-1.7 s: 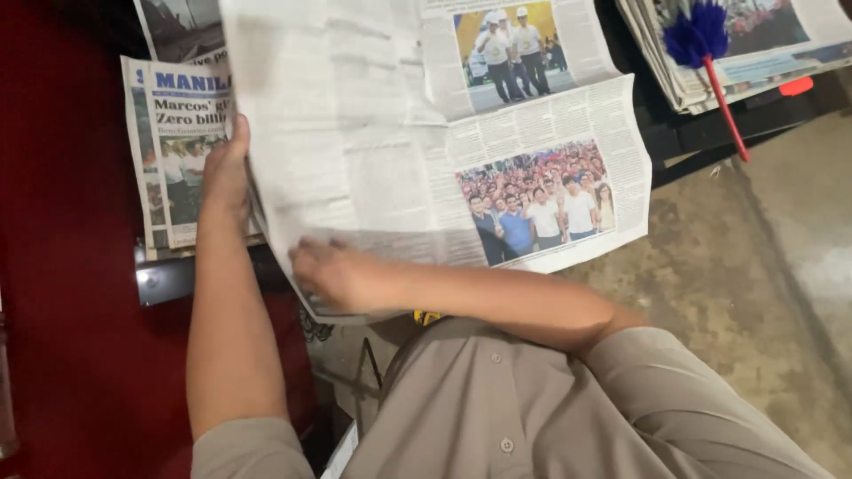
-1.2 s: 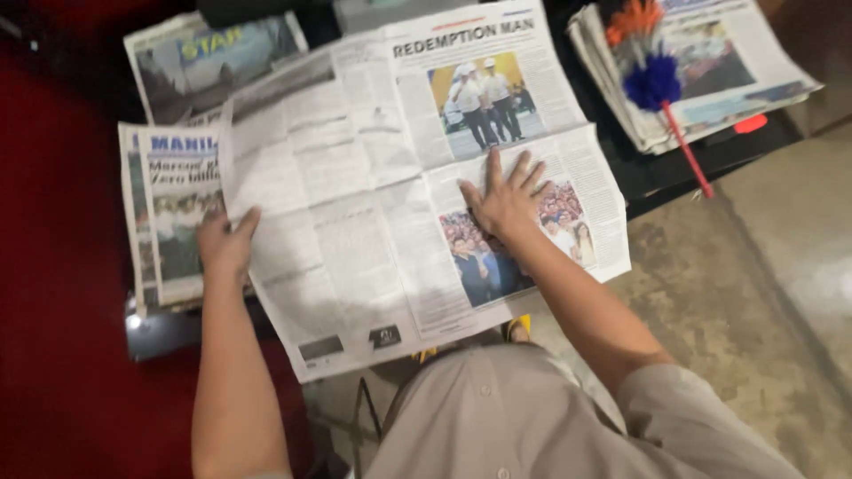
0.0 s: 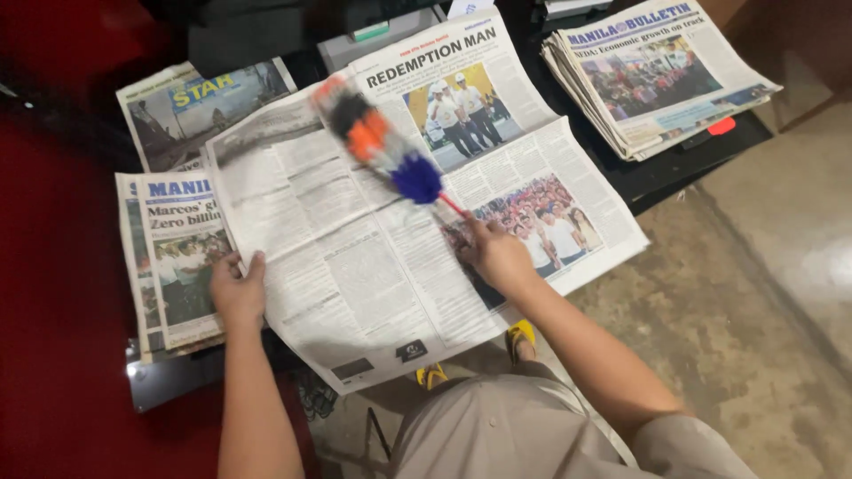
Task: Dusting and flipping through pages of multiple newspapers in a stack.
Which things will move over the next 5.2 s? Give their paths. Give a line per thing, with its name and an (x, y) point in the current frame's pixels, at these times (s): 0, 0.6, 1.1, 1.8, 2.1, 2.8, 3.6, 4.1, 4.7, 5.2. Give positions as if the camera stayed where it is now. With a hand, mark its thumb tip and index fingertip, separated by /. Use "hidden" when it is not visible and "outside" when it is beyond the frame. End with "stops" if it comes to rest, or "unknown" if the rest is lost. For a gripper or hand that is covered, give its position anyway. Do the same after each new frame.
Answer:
open broadsheet newspaper: (413, 202) (413, 197) (417, 197) (413, 204) (411, 203) (413, 199) (405, 200) (399, 201) (406, 203) (383, 203)
multicolored feather duster: (402, 165) (378, 298) (591, 105) (577, 121) (577, 121) (577, 121) (577, 121) (577, 121) (335, 254) (381, 239)
left hand: (261, 256)/(243, 255) (258, 252)/(248, 246) (263, 251)/(247, 250) (244, 261)/(214, 251) (244, 261)/(219, 253) (221, 228)/(261, 226) (289, 235)/(273, 240) (240, 258)/(232, 268) (234, 264)/(231, 268) (219, 271)/(213, 275)
right hand: (461, 256)/(467, 217) (506, 339)/(497, 330) (632, 188)/(631, 159) (627, 227)/(633, 216) (626, 199)/(625, 195) (320, 392)/(315, 382) (418, 278)/(421, 242) (454, 230)/(464, 195) (451, 298)/(451, 293) (498, 308)/(488, 280)

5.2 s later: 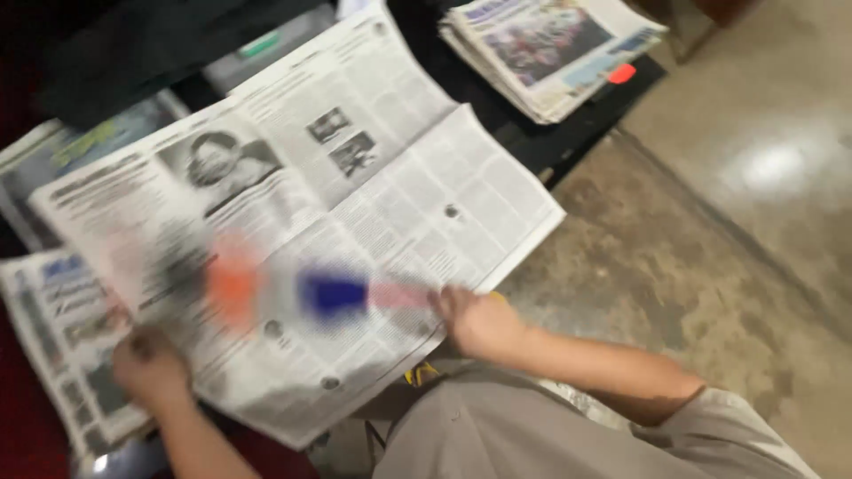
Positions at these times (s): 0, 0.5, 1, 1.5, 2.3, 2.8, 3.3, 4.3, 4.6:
open broadsheet newspaper: (319, 220) (312, 220) (303, 223) (319, 233) (340, 249) (321, 242) (336, 248) (347, 224) (342, 226)
multicolored feather duster: (293, 289) (385, 309) (486, 202) (543, 167) (601, 133) (476, 219) (450, 235) (301, 253) (303, 235)
left hand: (149, 330)/(144, 336) (123, 322)/(125, 330) (135, 305)/(100, 314) (487, 299)/(487, 292) (409, 309)/(411, 313) (296, 459)/(297, 455) (129, 456)/(184, 406) (190, 300)/(182, 309) (191, 303)/(182, 313)
right hand: (450, 312)/(435, 286) (491, 330)/(478, 313) (545, 280)/(542, 280) (583, 258)/(572, 265) (613, 243)/(597, 223) (546, 269)/(521, 250) (543, 300)/(514, 269) (442, 294)/(430, 278) (446, 305)/(438, 301)

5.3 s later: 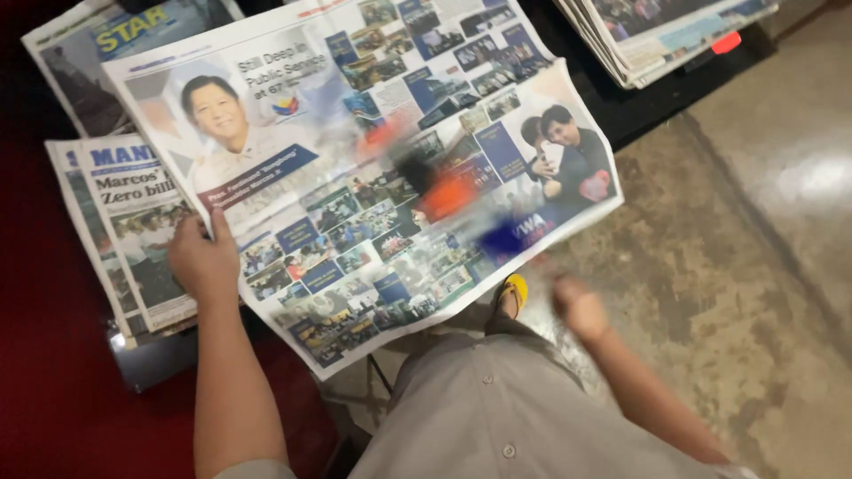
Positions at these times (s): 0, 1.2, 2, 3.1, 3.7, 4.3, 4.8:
open broadsheet newspaper: (379, 162) (371, 169) (387, 196) (383, 170) (381, 161) (375, 152) (379, 159)
multicolored feather duster: (477, 220) (684, 114) (603, 125) (484, 163) (490, 147) (378, 118) (365, 155)
left hand: (220, 214)/(209, 222) (550, 246)/(550, 241) (453, 227)/(455, 220) (203, 279)/(218, 279) (213, 254)/(201, 265) stops
right hand: (550, 298)/(549, 288) (700, 235)/(707, 211) (628, 237)/(629, 217) (556, 251)/(543, 232) (552, 239)/(544, 217) (460, 225)/(456, 211) (464, 258)/(459, 238)

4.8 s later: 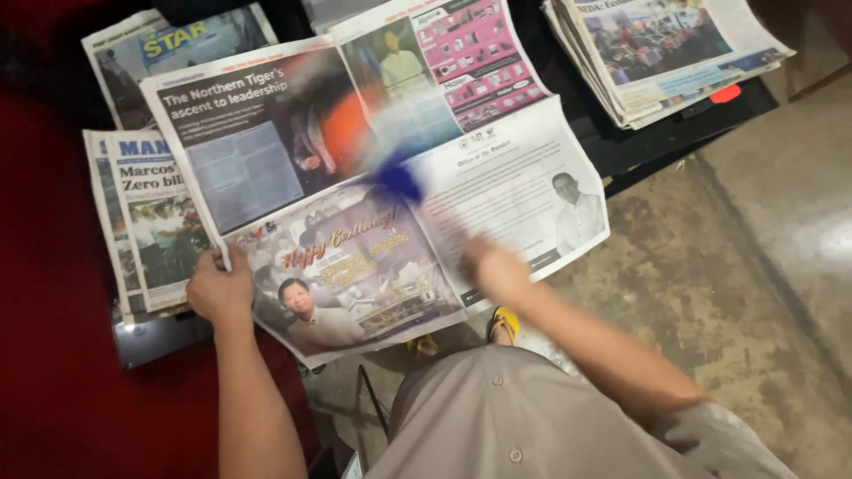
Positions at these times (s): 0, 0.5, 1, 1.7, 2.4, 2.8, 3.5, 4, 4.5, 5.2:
open broadsheet newspaper: (393, 166) (383, 158) (400, 165) (377, 141) (377, 148) (370, 148) (386, 172) (400, 169) (389, 163) (396, 148)
multicolored feather duster: (379, 160) (416, 211) (545, 172) (510, 133) (630, 147) (665, 134) (618, 126) (536, 142) (482, 166) (303, 213)
left hand: (235, 249)/(222, 253) (252, 224)/(203, 231) (222, 215)/(210, 197) (247, 213)/(208, 210) (394, 183)/(388, 184) (542, 231)/(544, 228) (467, 216)/(466, 212) (348, 335)/(309, 329) (232, 215)/(219, 227) (251, 218)/(224, 221)
right hand: (469, 263)/(465, 244) (527, 292)/(524, 293) (593, 275)/(589, 255) (564, 245)/(555, 211) (657, 259)/(657, 235) (686, 251)/(690, 226) (641, 237)/(643, 211) (589, 233)/(581, 210) (552, 253)/(540, 231) (425, 244)/(413, 227)

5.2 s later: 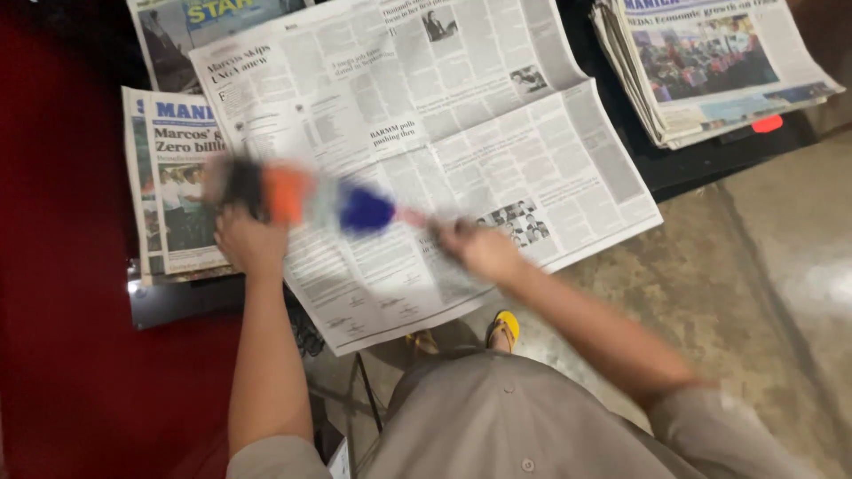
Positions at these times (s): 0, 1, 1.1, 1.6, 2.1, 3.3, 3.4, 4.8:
open broadsheet newspaper: (426, 146) (402, 150) (401, 151) (423, 150) (395, 169) (415, 172) (416, 172) (419, 162)
multicolored feather duster: (333, 204) (599, 170) (609, 174) (656, 172) (705, 163) (558, 162) (530, 167) (539, 155)
left hand: (277, 204)/(250, 205) (294, 207)/(250, 208) (282, 202)/(251, 200) (505, 214)/(505, 202) (566, 247)/(567, 228) (268, 349)/(277, 324) (218, 296)/(246, 288) (264, 229)/(247, 239)
right hand: (450, 245)/(440, 227) (639, 288)/(632, 272) (655, 288)/(654, 260) (679, 285)/(674, 280) (716, 270)/(718, 246) (602, 261)/(597, 235) (590, 270)/(581, 242) (590, 263)/(586, 239)

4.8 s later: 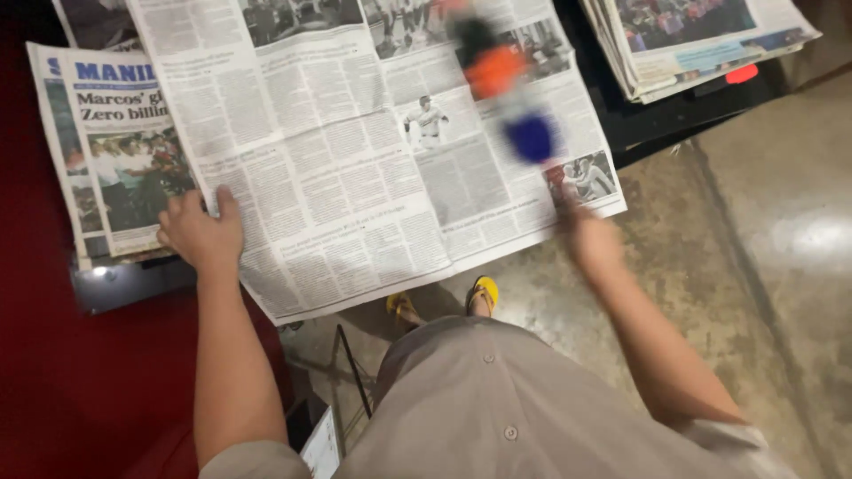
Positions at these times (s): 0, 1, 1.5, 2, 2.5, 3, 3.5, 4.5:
open broadsheet newspaper: (393, 120) (375, 115) (366, 121) (405, 123) (389, 116) (393, 114) (388, 117) (375, 117)
multicolored feather duster: (519, 113) (652, 115) (659, 116) (509, 129) (520, 110) (509, 117) (302, 173) (548, 168)
left hand: (226, 190)/(208, 201) (540, 226)/(541, 214) (532, 207)/(519, 204) (344, 255)/(344, 263) (225, 304)/(241, 304) (214, 161)/(205, 174) (220, 190)/(209, 198) (203, 185)/(187, 191)
right hand: (568, 228)/(565, 203) (661, 240)/(667, 213) (666, 236)/(672, 210) (559, 231)/(552, 203) (562, 218)/(560, 193) (563, 219)/(556, 193) (419, 222)/(406, 206) (606, 277)/(600, 269)

